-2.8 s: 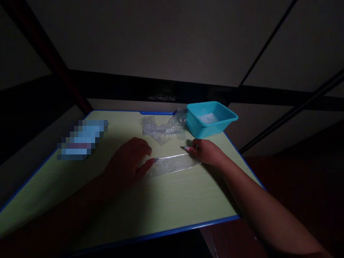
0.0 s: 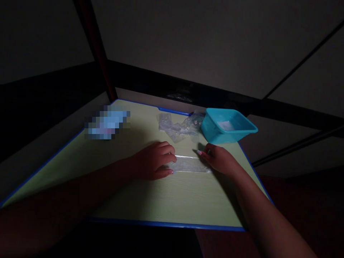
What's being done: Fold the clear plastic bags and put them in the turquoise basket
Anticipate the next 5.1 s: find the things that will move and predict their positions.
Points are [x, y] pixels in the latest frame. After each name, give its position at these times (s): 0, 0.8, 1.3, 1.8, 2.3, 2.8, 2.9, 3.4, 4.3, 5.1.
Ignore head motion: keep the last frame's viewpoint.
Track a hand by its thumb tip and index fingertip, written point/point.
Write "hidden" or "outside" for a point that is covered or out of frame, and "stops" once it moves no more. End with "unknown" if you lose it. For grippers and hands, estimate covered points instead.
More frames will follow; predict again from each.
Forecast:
flat folded clear plastic bag: [183, 164] [181, 163] [184, 161] [187, 159] [189, 161] [188, 163] [187, 164] [178, 164] [172, 165] [168, 162]
left hand: [174, 172]/[174, 166] [171, 176]/[175, 170] [170, 180]/[178, 170] [171, 183]/[183, 169] [175, 187]/[189, 171] [177, 187]/[189, 172] [180, 178]/[185, 171] [174, 135]/[177, 147] [179, 149]/[177, 150] [165, 153]/[163, 152]
right hand: [199, 152]/[204, 156] [201, 154]/[207, 159] [201, 148]/[207, 151] [206, 141]/[206, 138] [206, 140]/[206, 136] [199, 147]/[197, 139] [197, 148]/[194, 140] [187, 157]/[184, 147] [185, 163]/[173, 154] [183, 160]/[179, 154]

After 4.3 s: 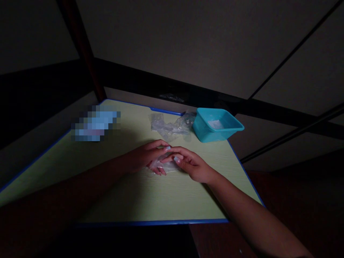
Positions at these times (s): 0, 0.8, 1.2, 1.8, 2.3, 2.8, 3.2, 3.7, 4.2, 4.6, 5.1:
left hand: [172, 148]/[170, 150] [158, 153]/[156, 152] [156, 155]/[154, 153] [153, 163]/[153, 155] [159, 148]/[151, 145] [161, 167]/[157, 170] [163, 175]/[157, 175] [165, 182]/[156, 176] [166, 182]/[155, 176] [166, 181]/[155, 175] [166, 179]/[174, 168]
right hand: [177, 161]/[165, 154] [175, 159]/[172, 153] [172, 186]/[166, 155] [174, 199]/[163, 167] [176, 208]/[160, 173] [173, 191]/[164, 161] [169, 195]/[162, 160] [169, 190]/[168, 154] [171, 177]/[171, 150] [178, 154]/[171, 153] [175, 150]/[171, 154]

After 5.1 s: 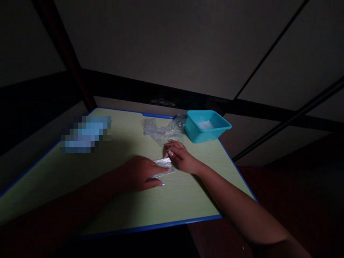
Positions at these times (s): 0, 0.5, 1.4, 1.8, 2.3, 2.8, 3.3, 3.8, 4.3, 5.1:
flat folded clear plastic bag: [161, 168] [161, 168] [162, 172] [162, 172] [153, 175] [158, 173] [158, 176] [162, 173] [152, 173] [155, 173]
left hand: [160, 183]/[168, 171] [161, 184]/[169, 174] [162, 187]/[170, 180] [161, 188]/[170, 180] [152, 149]/[150, 166] [160, 155]/[153, 176] [159, 165]/[151, 179] [162, 179]/[159, 182] [140, 131]/[133, 151] [124, 126]/[137, 140]
right hand: [168, 153]/[165, 157] [166, 156]/[164, 161] [165, 155]/[169, 164] [166, 160]/[170, 160] [167, 195]/[157, 171] [169, 204]/[154, 182] [169, 201]/[159, 165] [173, 212]/[156, 175] [169, 207]/[157, 166] [178, 172]/[169, 145]

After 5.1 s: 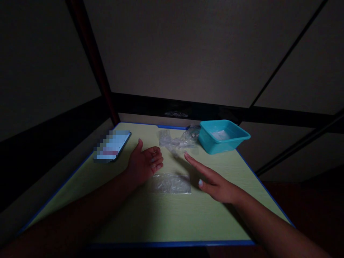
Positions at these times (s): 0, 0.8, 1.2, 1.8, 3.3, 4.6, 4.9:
left hand: [143, 139]/[156, 151] [151, 143]/[185, 162] [150, 144]/[183, 162] [141, 138]/[163, 147] [147, 138]/[151, 159] [151, 143]/[145, 159] [150, 142]/[145, 159]
right hand: [196, 185]/[185, 157] [204, 159]/[179, 161] [201, 164]/[179, 163] [207, 158]/[181, 159] [216, 157]/[214, 171] [220, 155]/[219, 168] [219, 154]/[218, 166]

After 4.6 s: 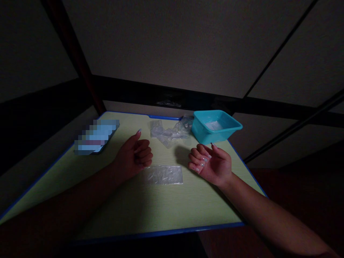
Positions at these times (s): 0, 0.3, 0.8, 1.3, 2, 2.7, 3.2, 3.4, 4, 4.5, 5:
left hand: [140, 133]/[134, 151] [140, 133]/[133, 151] [135, 128]/[133, 148] [136, 127]/[135, 148] [136, 128]/[135, 149] [166, 172]/[173, 147] [172, 197]/[184, 176] [173, 198]/[182, 179] [172, 193]/[181, 178] [161, 162]/[156, 161] [161, 154]/[152, 157]
right hand: [213, 145]/[212, 158] [212, 144]/[211, 156] [211, 145]/[204, 152] [209, 145]/[203, 152] [208, 147]/[200, 153] [198, 149]/[191, 149] [184, 166]/[181, 162] [181, 167]/[183, 168] [188, 156]/[185, 165] [231, 127]/[228, 145] [183, 166]/[180, 157]

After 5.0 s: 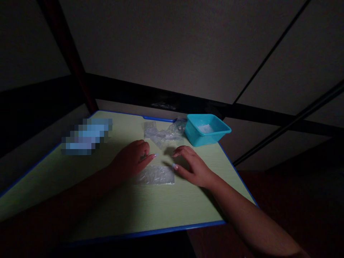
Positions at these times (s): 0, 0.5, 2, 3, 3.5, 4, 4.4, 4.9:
flat folded clear plastic bag: [154, 176] [152, 177] [155, 177] [162, 178] [162, 178] [174, 173] stops
left hand: [153, 155]/[145, 158] [157, 151]/[151, 167] [154, 164]/[143, 167] [159, 182]/[153, 179] [160, 183]/[152, 179] [159, 212]/[174, 176] [159, 210]/[174, 175] [158, 199]/[170, 175]
right hand: [175, 167]/[172, 158] [170, 203]/[157, 177] [169, 196]/[160, 168] [166, 177]/[174, 171] [169, 171]/[169, 165] [181, 165]/[183, 161] [182, 168]/[188, 168] [181, 161]/[183, 163]

